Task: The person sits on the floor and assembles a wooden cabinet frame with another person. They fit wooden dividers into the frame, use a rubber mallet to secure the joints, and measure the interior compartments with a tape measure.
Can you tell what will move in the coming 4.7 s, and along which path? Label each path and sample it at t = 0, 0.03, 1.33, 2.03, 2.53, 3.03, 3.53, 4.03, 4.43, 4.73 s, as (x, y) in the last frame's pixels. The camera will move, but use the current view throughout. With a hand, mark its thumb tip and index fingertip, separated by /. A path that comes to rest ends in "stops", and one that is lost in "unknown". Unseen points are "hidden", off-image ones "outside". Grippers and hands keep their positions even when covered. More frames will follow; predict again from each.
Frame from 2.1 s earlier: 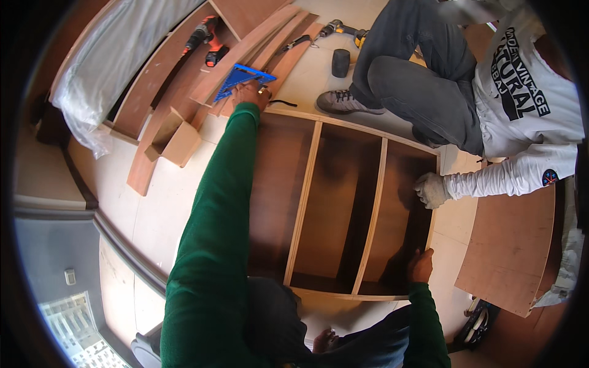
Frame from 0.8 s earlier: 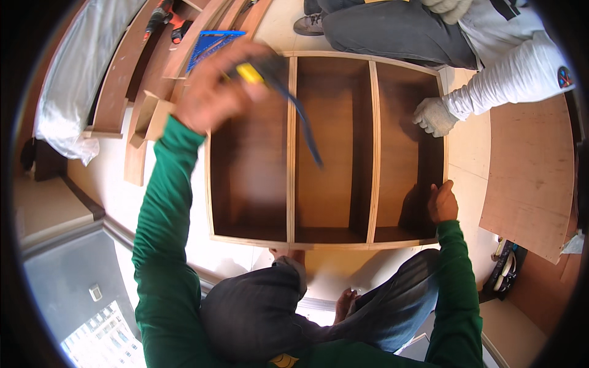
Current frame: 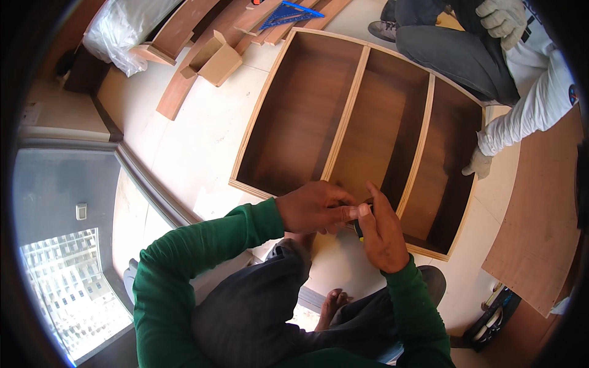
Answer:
left hand: (356, 218)/(358, 213) (355, 216)/(356, 215) (294, 200)/(290, 198) (249, 175)/(250, 176) (235, 172)/(239, 172) stops
right hand: (357, 215)/(375, 186) (357, 214)/(374, 186) (347, 224)/(350, 206) (371, 226)/(372, 224) (364, 219)/(366, 217) (361, 221)/(365, 219) (359, 215)/(363, 217) stops

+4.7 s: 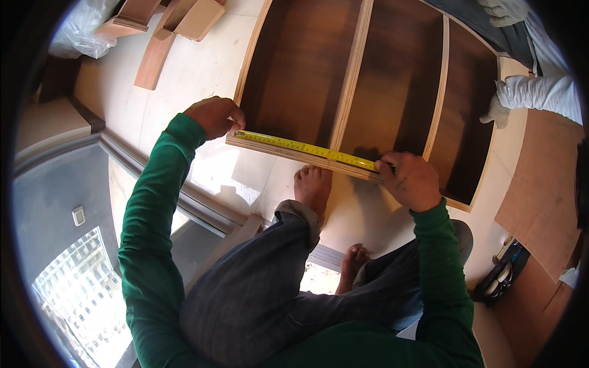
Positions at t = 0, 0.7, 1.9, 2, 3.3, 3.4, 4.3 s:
black and yellow tape measure: (387, 167) (387, 170) (351, 157) (351, 157) (444, 190) (438, 184) (433, 189)
left hand: (234, 125)/(239, 127) (235, 125)/(241, 127) (236, 127)/(240, 129) (236, 127)/(241, 128) (342, 150)/(339, 150) (339, 146)/(336, 146) (333, 143)/(334, 146)
right hand: (382, 164)/(386, 165) (382, 168)/(388, 166) (348, 157)/(347, 152) (348, 157)/(347, 153) (442, 185)/(439, 188) (438, 182)/(434, 185) (431, 186)/(432, 181)

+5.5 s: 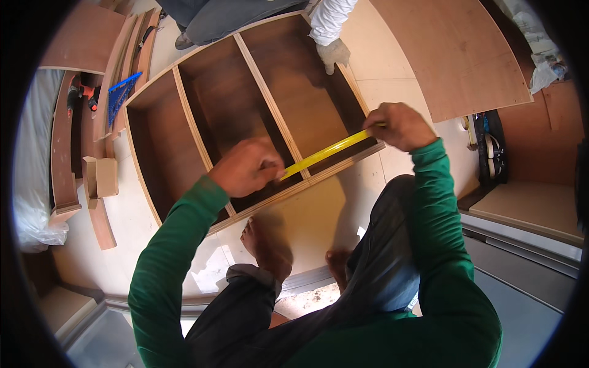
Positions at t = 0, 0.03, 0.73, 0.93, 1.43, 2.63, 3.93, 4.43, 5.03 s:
black and yellow tape measure: (379, 128) (390, 126) (405, 129) (400, 131) (397, 136) (406, 134) (392, 100) (414, 101) (397, 97)
left hand: (276, 175)/(277, 174) (286, 171)/(288, 170) (304, 165)/(306, 166) stops
right hand: (374, 131)/(369, 128) (383, 129)/(379, 127) (400, 129)/(397, 127) (394, 135)/(393, 132) (390, 138)/(390, 136) (389, 139)/(388, 136) (404, 84)/(401, 86) (428, 91)/(420, 90) (407, 85)/(403, 85)

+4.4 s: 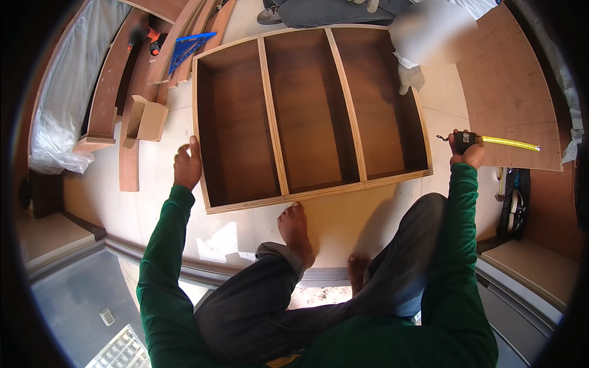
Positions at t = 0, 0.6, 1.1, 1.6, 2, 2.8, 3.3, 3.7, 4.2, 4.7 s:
black and yellow tape measure: (464, 141) (451, 133) (439, 127) stops
left hand: (193, 137)/(188, 145) (211, 154)/(200, 155) (211, 154)/(199, 156) (212, 155)/(200, 155) (212, 156)/(198, 154) (213, 156)/(198, 153) (215, 158)/(201, 156) (221, 156)/(207, 155) stops
right hand: (478, 136)/(471, 133) (463, 126)/(459, 124) (453, 118)/(449, 117) (451, 122)/(448, 120) (447, 120)/(443, 119) stops

